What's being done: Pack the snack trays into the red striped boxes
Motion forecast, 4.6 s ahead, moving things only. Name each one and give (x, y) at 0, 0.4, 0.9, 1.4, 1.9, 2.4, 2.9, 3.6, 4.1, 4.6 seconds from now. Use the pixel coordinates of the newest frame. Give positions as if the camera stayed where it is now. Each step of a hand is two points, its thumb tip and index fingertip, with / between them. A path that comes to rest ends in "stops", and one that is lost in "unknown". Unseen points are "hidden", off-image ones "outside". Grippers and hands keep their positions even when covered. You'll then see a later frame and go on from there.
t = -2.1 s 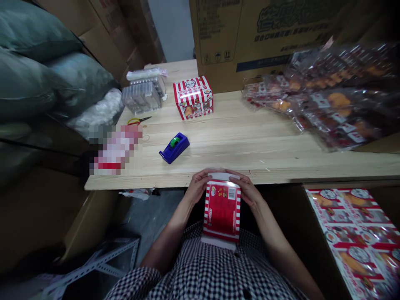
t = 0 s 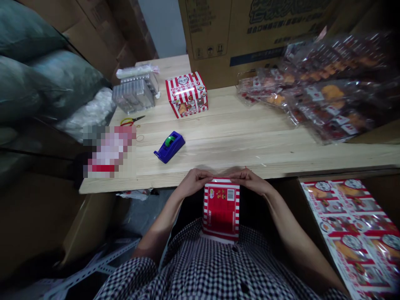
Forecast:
red striped snack box: (221, 209) (221, 211) (220, 216) (231, 215) (239, 215) (242, 216) (241, 214) (235, 212) (227, 202) (218, 213)
left hand: (213, 180)/(218, 179) (210, 183)/(218, 180) (207, 198)/(215, 190) (208, 216)/(226, 209) (212, 219)/(231, 212) (215, 221)/(234, 215) (214, 216)/(231, 210) (215, 211)/(229, 205) (219, 183)/(225, 180) (206, 184)/(209, 181)
right hand: (231, 182)/(224, 179) (231, 187)/(223, 180) (233, 194)/(226, 189) (235, 203)/(226, 192) (236, 203)/(228, 198) (240, 206)/(230, 197) (244, 203)/(235, 195) (242, 209)/(236, 199) (242, 188)/(234, 183) (227, 189)/(221, 182)

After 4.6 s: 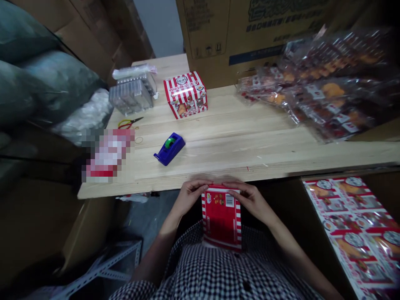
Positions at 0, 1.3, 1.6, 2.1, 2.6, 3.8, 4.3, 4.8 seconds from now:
red striped snack box: (222, 217) (224, 217) (223, 219) (216, 195) (218, 170) (220, 167) (208, 167) (208, 167)
blue tape dispenser: (171, 148) (169, 149) (168, 150) (166, 150) (156, 156) (172, 146) (161, 148) (149, 150)
clear plastic snack tray: (327, 92) (327, 92) (327, 92) (327, 92) (327, 92) (327, 92) (327, 92) (307, 93)
left hand: (209, 186)/(212, 183) (164, 153)/(162, 157) (160, 154)/(161, 155) (158, 164)/(160, 168) (197, 173)/(192, 154) (174, 156)/(161, 144) unknown
right hand: (230, 192)/(224, 184) (231, 191)/(227, 183) (228, 194)/(226, 183) (234, 168)/(234, 163) (227, 177)/(221, 170) (243, 154)/(240, 149) (255, 130)/(256, 128) (287, 97)/(281, 100)

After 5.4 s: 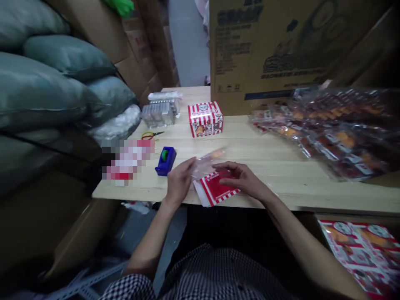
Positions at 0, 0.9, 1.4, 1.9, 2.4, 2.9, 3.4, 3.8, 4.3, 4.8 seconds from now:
red striped snack box: (217, 186) (224, 192) (225, 193) (224, 193) (224, 192) (225, 194) (224, 192) (217, 196) (228, 221) (226, 231)
clear plastic snack tray: (208, 163) (176, 199) (178, 198) (171, 197) (176, 206) (178, 205) (182, 197) (193, 204) (208, 214) (227, 227)
left hand: (194, 169)/(195, 160) (173, 196)/(170, 191) (175, 189)/(172, 182) (166, 191)/(163, 184) (173, 206)/(172, 194) (177, 205)/(182, 191) (178, 195)/(176, 185) (195, 195)/(203, 186) (223, 225)/(222, 208) (218, 220)/(218, 204)
right hand: (221, 183)/(215, 168) (229, 209)/(210, 180) (226, 209)/(211, 183) (224, 208)/(210, 183) (223, 208)/(210, 183) (224, 211)/(209, 185) (222, 207)/(211, 182) (211, 215)/(207, 181) (230, 227)/(255, 204) (238, 223)/(235, 216)

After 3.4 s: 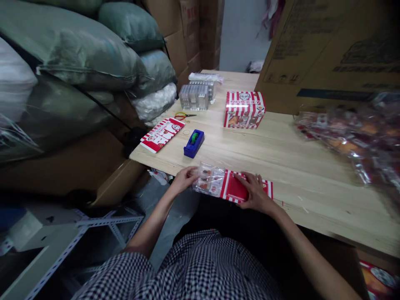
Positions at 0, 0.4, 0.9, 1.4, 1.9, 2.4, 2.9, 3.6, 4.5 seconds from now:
red striped snack box: (246, 188) (244, 190) (250, 217) (246, 226) (243, 219) (250, 220) (237, 239) (238, 233) (240, 235)
clear plastic snack tray: (209, 180) (218, 189) (230, 202) (248, 221) (243, 212) (254, 210) hidden hidden hidden
left hand: (203, 177)/(200, 168) (223, 182)/(232, 177) (246, 219)/(245, 203) (241, 213)/(242, 198) (230, 201)/(236, 200) (241, 199)/(247, 199) (232, 207)/(239, 202) (236, 212)/(241, 208) (241, 207)/(248, 206)
right hand: (241, 202)/(236, 175) (232, 205)/(238, 173) (253, 223)/(286, 211) (261, 223)/(257, 215) (263, 215)/(258, 208) (276, 213)/(268, 201) (259, 220)/(255, 212) (257, 220)/(253, 217) (257, 213)/(252, 208)

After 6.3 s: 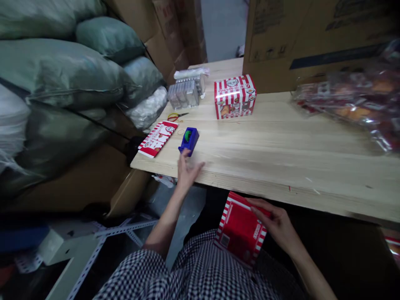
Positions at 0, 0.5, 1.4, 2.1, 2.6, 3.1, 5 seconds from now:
red striped snack box: (242, 229) (241, 230) (239, 231) (234, 225) (241, 222) outside hidden
red striped snack box: (158, 138) (158, 138) (158, 138) (158, 138) (158, 138) hidden (202, 143)
left hand: (205, 165)/(195, 152) (188, 151)/(182, 148) (187, 157)/(186, 159) (232, 203)/(215, 183) (236, 213)/(235, 203) outside (182, 162)/(179, 151)
right hand: (252, 208)/(245, 201) (251, 210)/(245, 202) (249, 211)/(243, 204) (240, 214)/(232, 201) (247, 216)/(246, 209) outside unknown

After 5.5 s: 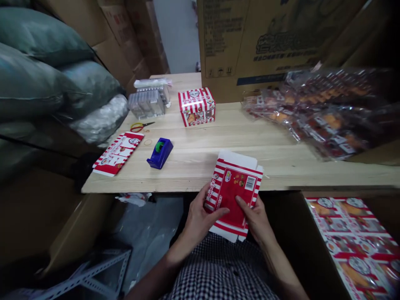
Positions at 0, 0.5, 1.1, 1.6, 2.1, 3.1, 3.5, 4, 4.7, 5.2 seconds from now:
red striped snack box: (233, 195) (234, 193) (236, 198) (240, 202) (238, 205) (220, 211) (222, 212) (226, 207) (220, 208) (222, 216)
left hand: (226, 208)/(214, 183) (225, 196)/(217, 179) (239, 211)/(232, 189) (239, 216)/(234, 192) (233, 211)/(228, 194) (207, 186)/(207, 179) (210, 198)/(207, 184) (218, 216)/(217, 204) (209, 180)/(204, 173) (204, 188)/(205, 186)
right hand: (238, 197)/(241, 187) (238, 196)/(238, 190) (234, 200)/(239, 186) (237, 196)/(237, 189) (252, 206)/(245, 196) (234, 198)/(236, 182) (231, 217)/(230, 204) (234, 206)/(236, 195) (225, 206)/(232, 195) (245, 207)/(247, 190)

